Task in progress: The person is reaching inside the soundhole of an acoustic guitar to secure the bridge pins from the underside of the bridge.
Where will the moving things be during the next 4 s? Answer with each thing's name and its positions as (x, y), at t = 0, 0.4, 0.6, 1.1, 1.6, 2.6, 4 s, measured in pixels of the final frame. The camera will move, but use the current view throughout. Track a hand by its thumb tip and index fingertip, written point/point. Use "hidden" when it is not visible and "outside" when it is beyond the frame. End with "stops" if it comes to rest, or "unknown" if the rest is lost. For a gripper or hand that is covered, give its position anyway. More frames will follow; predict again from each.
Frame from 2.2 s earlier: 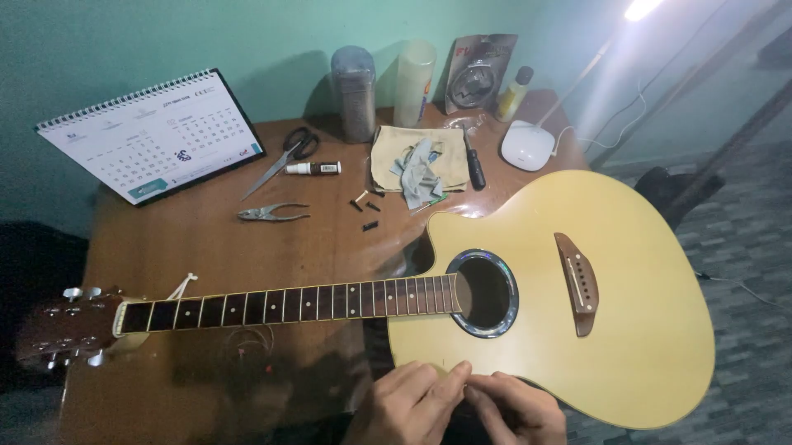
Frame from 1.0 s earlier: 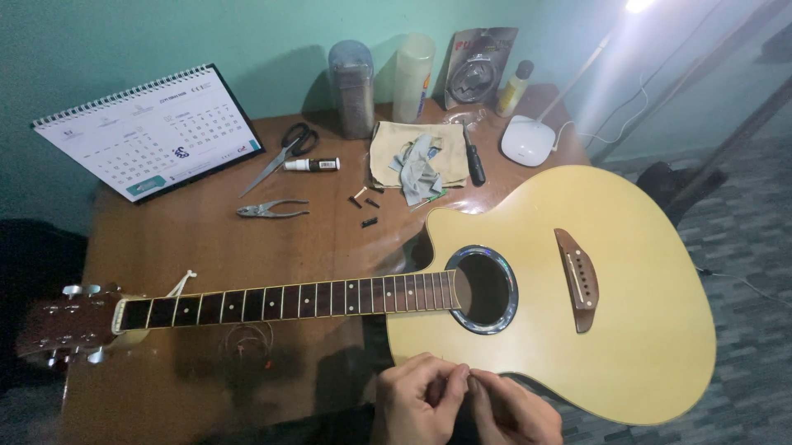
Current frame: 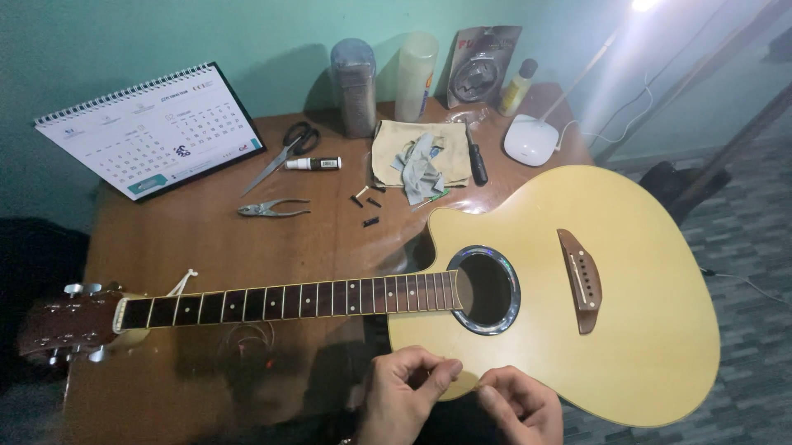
thin guitar string with green tag: (469, 375) (463, 380) (471, 377) (476, 382) (480, 391) (483, 393) (476, 384)
left hand: (460, 363)/(458, 377) (465, 358)/(460, 381) (455, 394)/(472, 378) (465, 368)/(470, 370) (478, 391)/(477, 390) (468, 401)/(475, 392) (471, 376)/(470, 387)
right hand: (481, 387)/(479, 397) (464, 380)/(466, 381) (479, 375)/(472, 383) (487, 382)/(482, 380) (486, 392)/(483, 395) (496, 386)/(493, 398) (474, 399)/(466, 393)

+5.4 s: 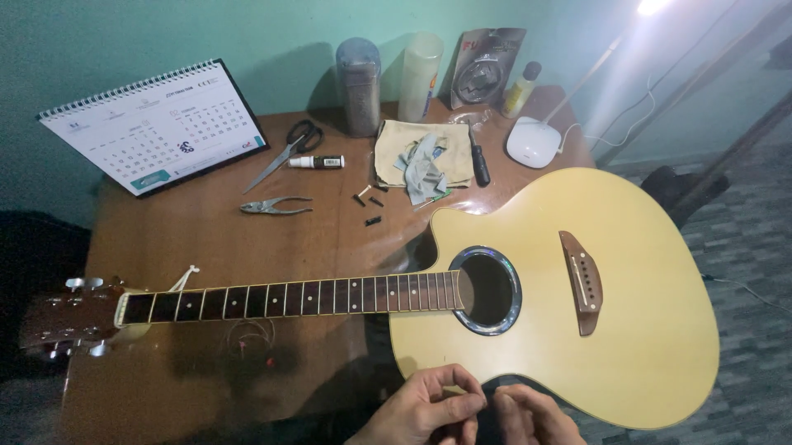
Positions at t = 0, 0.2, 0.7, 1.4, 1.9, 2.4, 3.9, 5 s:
thin guitar string with green tag: (489, 398) (488, 398) (489, 409) (480, 395) (475, 392) (470, 393) (462, 379) (457, 364)
left hand: (482, 397)/(483, 399) (480, 404)/(487, 410) (480, 411)/(477, 391) (468, 391)/(468, 402) (470, 391)/(465, 399) (459, 380)/(464, 371) (408, 341)/(433, 398) (425, 329)/(418, 363)
right hand: (504, 396)/(504, 391) (499, 395)/(495, 395) (516, 408)/(519, 403) (489, 397)/(487, 403) (471, 393)/(470, 393) (476, 389)/(476, 391) (481, 385)/(466, 380) (491, 375)/(480, 383)

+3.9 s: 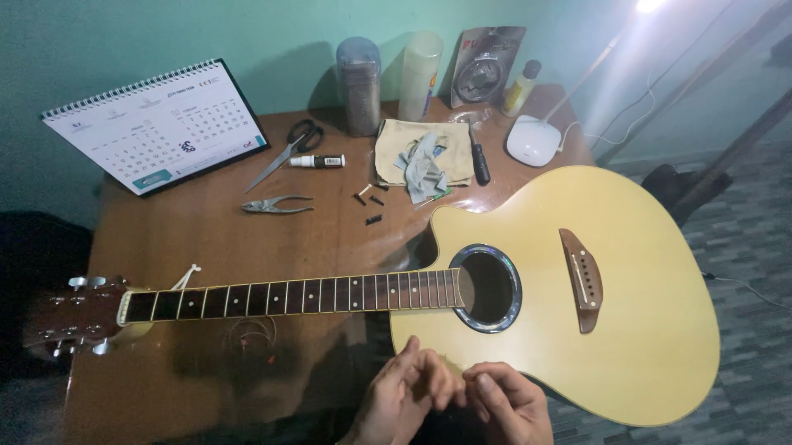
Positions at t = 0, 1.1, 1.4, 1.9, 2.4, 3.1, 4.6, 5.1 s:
thin guitar string with green tag: (463, 375) (458, 360) (474, 376) (463, 358) (456, 364) (465, 364) (478, 377) (466, 354)
left hand: (410, 338)/(435, 394) (426, 325)/(420, 359) (431, 340)/(450, 313) (428, 317)/(418, 359) (404, 317)/(418, 357) (474, 389)/(466, 348) (476, 374)/(473, 402) (423, 327)/(430, 346)
right hand: (482, 381)/(467, 376) (492, 371)/(481, 379) (497, 376)/(487, 398) (490, 379)/(479, 369) (471, 378)/(455, 359) (475, 372)/(461, 374) (483, 379)/(486, 413) (502, 368)/(489, 373)

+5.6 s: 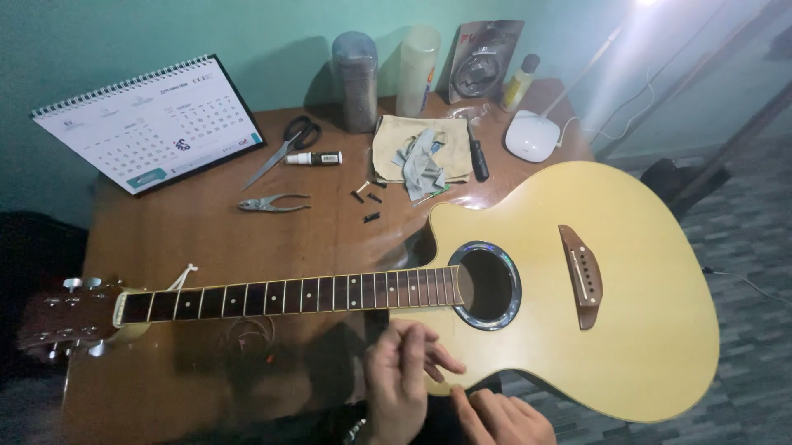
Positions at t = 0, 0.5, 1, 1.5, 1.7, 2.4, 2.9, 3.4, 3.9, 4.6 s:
thin guitar string with green tag: (450, 371) (469, 362) (458, 355) (466, 353) (461, 355) (464, 371) (466, 359) (466, 349) (459, 349) (474, 364)
left hand: (417, 328)/(436, 342) (456, 348)/(457, 377) (445, 338)/(450, 365) (455, 349)/(428, 375) (446, 339)/(420, 369) (454, 341)/(458, 392) (458, 361)/(451, 380) (444, 340)/(432, 363) (449, 346)/(436, 363) (469, 365)/(459, 398)
right hand: (472, 398)/(455, 386) (481, 371)/(481, 355) (465, 380)/(458, 332) (476, 359)/(479, 389) (488, 358)/(471, 388) (478, 373)/(468, 386) (477, 368)/(466, 364) (497, 363)/(486, 354) (487, 350)/(461, 364) (482, 359)/(473, 394)

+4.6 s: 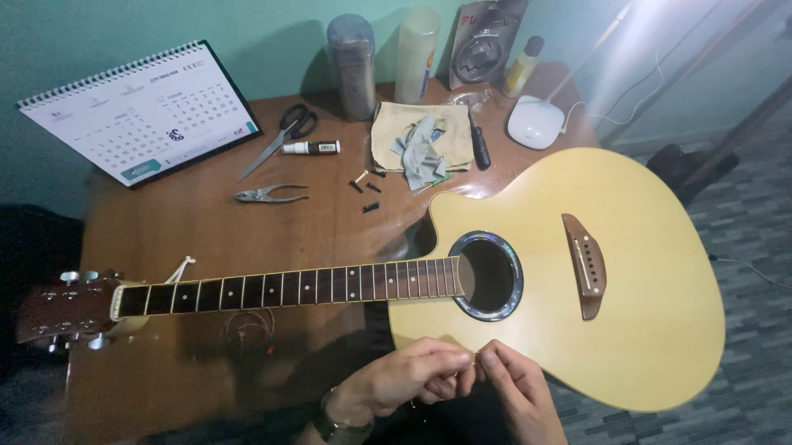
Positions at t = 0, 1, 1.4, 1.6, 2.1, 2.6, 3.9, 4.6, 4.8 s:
thin guitar string with green tag: (475, 356) (467, 341) (471, 349) (461, 347) (472, 348) (464, 345) (472, 334) (470, 332) (468, 337)
left hand: (470, 357)/(460, 390) (448, 339)/(443, 359) (454, 357)/(445, 368) (446, 347)/(439, 365) (450, 337)/(447, 366) (453, 341)/(448, 362) (455, 327)/(464, 348) (451, 322)/(453, 341) (452, 332)/(454, 348)
right hand: (483, 351)/(474, 385) (488, 357)/(476, 345) (490, 342)/(467, 332) (476, 351)/(461, 356) (491, 345)/(482, 374) (486, 354)/(468, 350) (488, 342)/(478, 343) (488, 341)/(479, 351) (484, 348)/(477, 361)

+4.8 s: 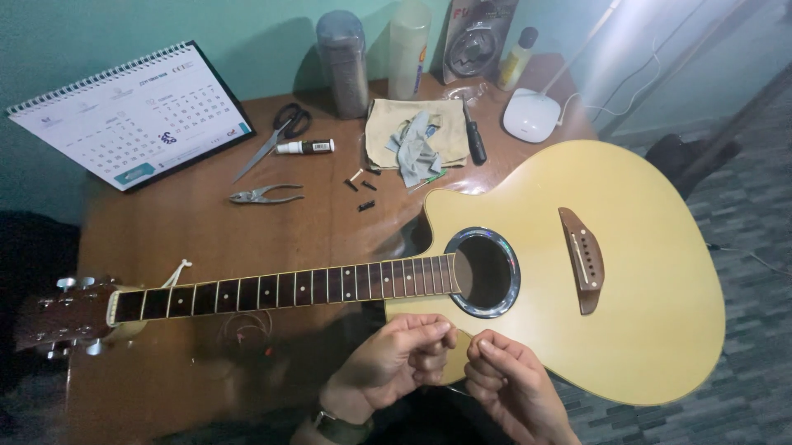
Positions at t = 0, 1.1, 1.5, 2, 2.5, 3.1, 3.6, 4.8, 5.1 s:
thin guitar string with green tag: (464, 333) (442, 325) (458, 339) (429, 294) (433, 364) (466, 330) (465, 325) (457, 330) (453, 331)
left hand: (448, 327)/(450, 343) (395, 303)/(417, 313) (433, 331)/(451, 341) (336, 278)/(354, 280) (361, 320)/(387, 327) (449, 325)/(460, 346) (441, 320)/(451, 343) (429, 319)/(431, 352) (424, 324)/(437, 357)
right hand: (481, 342)/(475, 356) (476, 387)/(461, 362) (445, 380)/(465, 402) (514, 374)/(535, 356) (451, 432)/(436, 403) (479, 332)/(482, 328) (503, 318)/(495, 324) (512, 329)/(523, 302) (470, 355)/(486, 329)

